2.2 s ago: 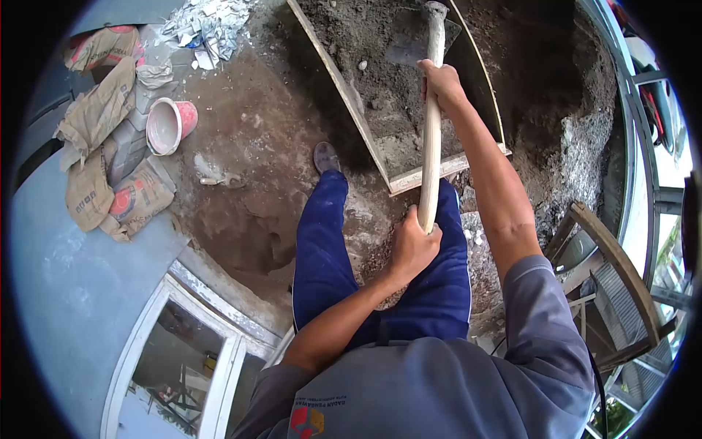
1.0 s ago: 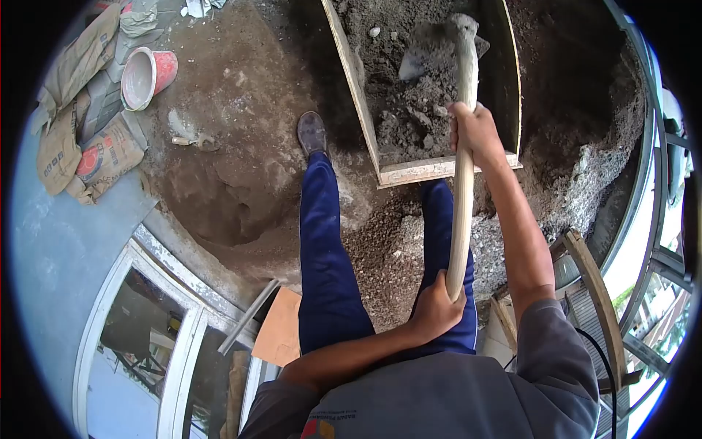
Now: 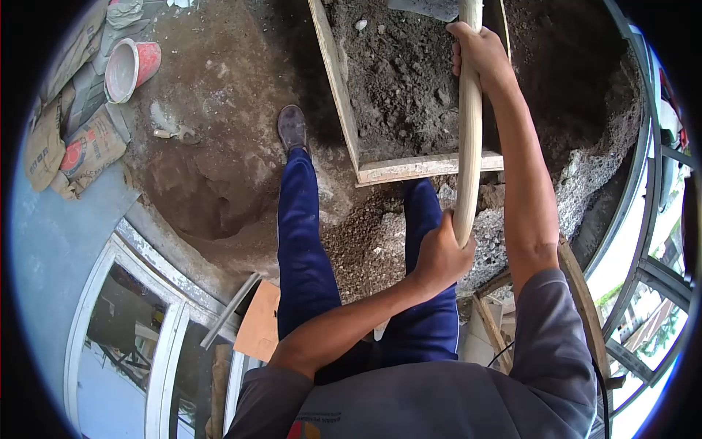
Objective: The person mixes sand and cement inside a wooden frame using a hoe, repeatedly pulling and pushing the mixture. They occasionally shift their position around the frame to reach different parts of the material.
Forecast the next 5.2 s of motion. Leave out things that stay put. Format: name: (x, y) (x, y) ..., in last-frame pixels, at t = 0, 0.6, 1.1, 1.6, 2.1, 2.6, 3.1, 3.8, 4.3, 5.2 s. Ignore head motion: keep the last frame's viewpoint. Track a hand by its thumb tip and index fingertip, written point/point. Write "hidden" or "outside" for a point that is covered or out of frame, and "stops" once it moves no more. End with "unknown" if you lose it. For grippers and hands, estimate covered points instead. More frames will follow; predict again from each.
wooden-handled hoe: (471, 88) (440, 122) (451, 153) (484, 74) (493, 125) (457, 149) (488, 73) (436, 151) (435, 118) (440, 160)
left hand: (470, 231)/(458, 219) (451, 295)/(440, 285) (463, 273)/(456, 266) (501, 191)/(492, 180) (523, 244)/(513, 235) (470, 263)/(459, 259) (476, 213)/(465, 203) (465, 267)/(453, 263) (436, 274)/(420, 263) (434, 308)/(420, 293)
right hand: (450, 29)/(453, 43) (423, 100)/(433, 109) (436, 131)/(441, 145) (459, 30)/(465, 39) (474, 103)/(479, 115) (439, 126)/(441, 134) (471, 12)/(471, 20) (417, 127)/(421, 133) (419, 74)/(421, 82) (426, 136)/(426, 143)

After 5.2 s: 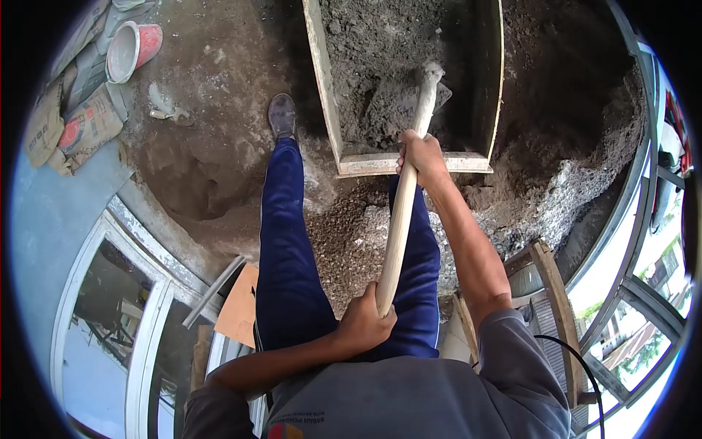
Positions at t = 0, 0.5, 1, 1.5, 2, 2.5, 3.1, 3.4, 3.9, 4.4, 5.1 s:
wooden-handled hoe: (414, 159) (396, 107) (418, 142) (443, 42) (369, 86) (386, 122) (425, 42) outside (363, 60) (383, 118) (443, 46)
left hand: (396, 305)/(384, 289) (416, 230)/(403, 219) (443, 287)/(422, 271) (364, 178)/(362, 167) (404, 214)/(400, 212) (443, 223)/(431, 222) (360, 215)/(355, 201) (384, 142)/(381, 131) (399, 189)/(397, 190) (431, 229)/(421, 230) (378, 236)/(369, 215)
right hand: (404, 134)/(404, 141) (380, 76)/(384, 86) (405, 106)/(406, 113) (409, 31)/(419, 40) (350, 62)/(361, 76) (369, 106)/(375, 111) (402, 37)/(401, 44) outside (343, 40)/(354, 53) (365, 102)/(369, 108) (422, 20)/(427, 27)

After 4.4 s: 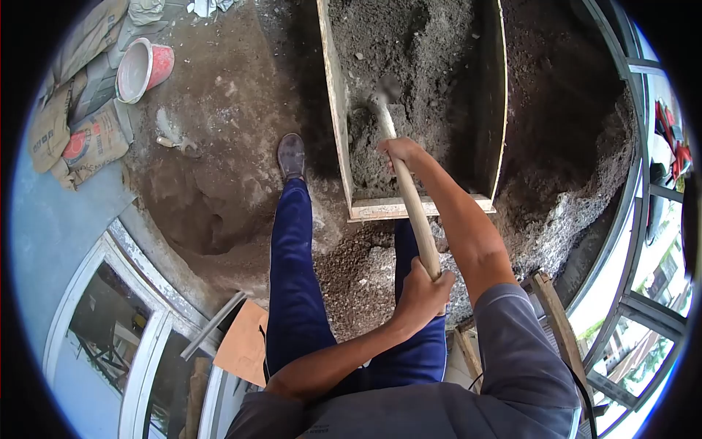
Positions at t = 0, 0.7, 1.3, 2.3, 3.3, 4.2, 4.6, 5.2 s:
wooden-handled hoe: (400, 167) (466, 104) (442, 94) (457, 189) (388, 121) (408, 180) (451, 184) (459, 76)
left hand: (449, 273)/(438, 274) (398, 281)/(389, 261) (434, 222)/(431, 221) (508, 339)/(480, 331) (404, 241)/(399, 243) (468, 273)/(462, 279) (535, 286)/(519, 299) (412, 200)/(410, 190)
right hand: (379, 148)/(383, 155) (452, 80)/(454, 86) (425, 64)/(434, 72) (433, 139)/(430, 143) (371, 89)/(380, 96) (383, 160)/(390, 163) (414, 143)/(424, 148) (441, 30)/(450, 41)

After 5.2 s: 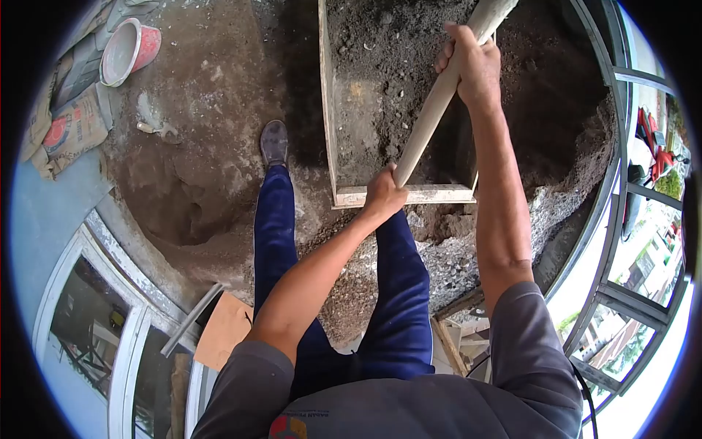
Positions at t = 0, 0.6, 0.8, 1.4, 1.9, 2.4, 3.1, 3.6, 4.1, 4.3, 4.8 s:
wooden-handled hoe: (455, 71) (444, 140) (449, 164) (429, 148) (478, 30) (422, 93) (401, 73) (461, 21) (448, 94) (460, 6) (412, 49)
left hand: (399, 187)/(397, 177) (454, 242)/(449, 244) (466, 263)/(459, 269) (413, 299)/(399, 284) (432, 159)/(422, 158) (400, 222)/(396, 224) (401, 205)/(396, 207) (446, 133)/(442, 135) (406, 226)/(401, 223) (411, 145)/(405, 140) (411, 184)/(405, 186)
right hand: (447, 29)/(453, 39) (428, 108)/(434, 116) (434, 133)/(437, 145) (418, 131)/(415, 135) outside/(479, 7) (409, 85)/(411, 93) (391, 59)/(393, 70) outside/(451, 5) (434, 83)/(434, 89) outside (401, 40)/(404, 49)

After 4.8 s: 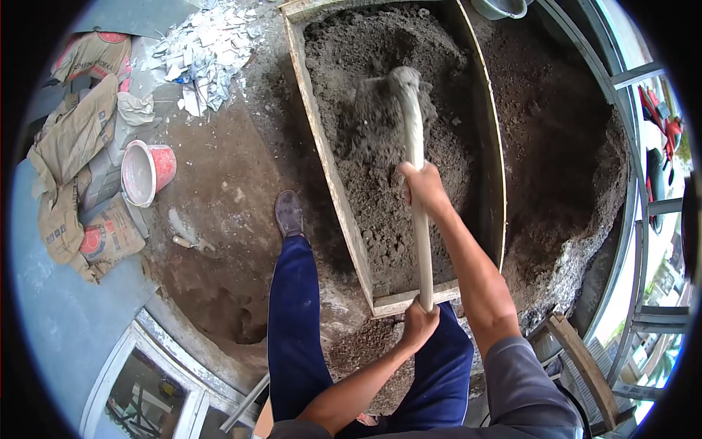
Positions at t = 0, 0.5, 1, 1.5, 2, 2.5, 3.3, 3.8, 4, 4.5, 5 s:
wooden-handled hoe: (416, 170) (442, 92) (452, 153) (365, 119) (443, 185) (423, 245) (456, 194) (485, 232) (461, 248) (420, 266) (412, 246)
left hand: (436, 304)/(430, 305) (443, 206)/(441, 209) (418, 294)/(413, 288) (413, 240)/(410, 246) (467, 327)/(462, 327) (449, 363)/(443, 366) (488, 320)/(482, 326) (486, 360)/(479, 365) (477, 372)/(468, 372) (441, 384)/(418, 374) (139, 315)/(141, 320)
right hand: (402, 167)/(407, 175) (427, 55)/(432, 68) (432, 154)/(435, 166) (343, 101)/(353, 106) (428, 189)/(431, 190) (414, 246)/(420, 247) (443, 186)/(448, 188) (474, 232)/(476, 234) (439, 225)/(444, 230) (451, 328)/(466, 294) (432, 322)/(442, 307)

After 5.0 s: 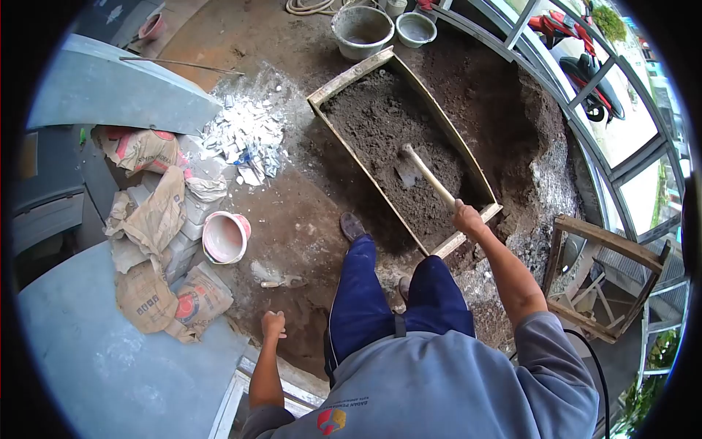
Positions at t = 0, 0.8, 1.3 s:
wooden-handled hoe: (430, 179) (426, 174) (423, 166)
left hand: (281, 311)/(280, 318) (230, 274)/(232, 280) (142, 140)/(146, 146)
right hand: (455, 210)/(458, 206) (430, 191)/(437, 189) (343, 143)/(352, 152)

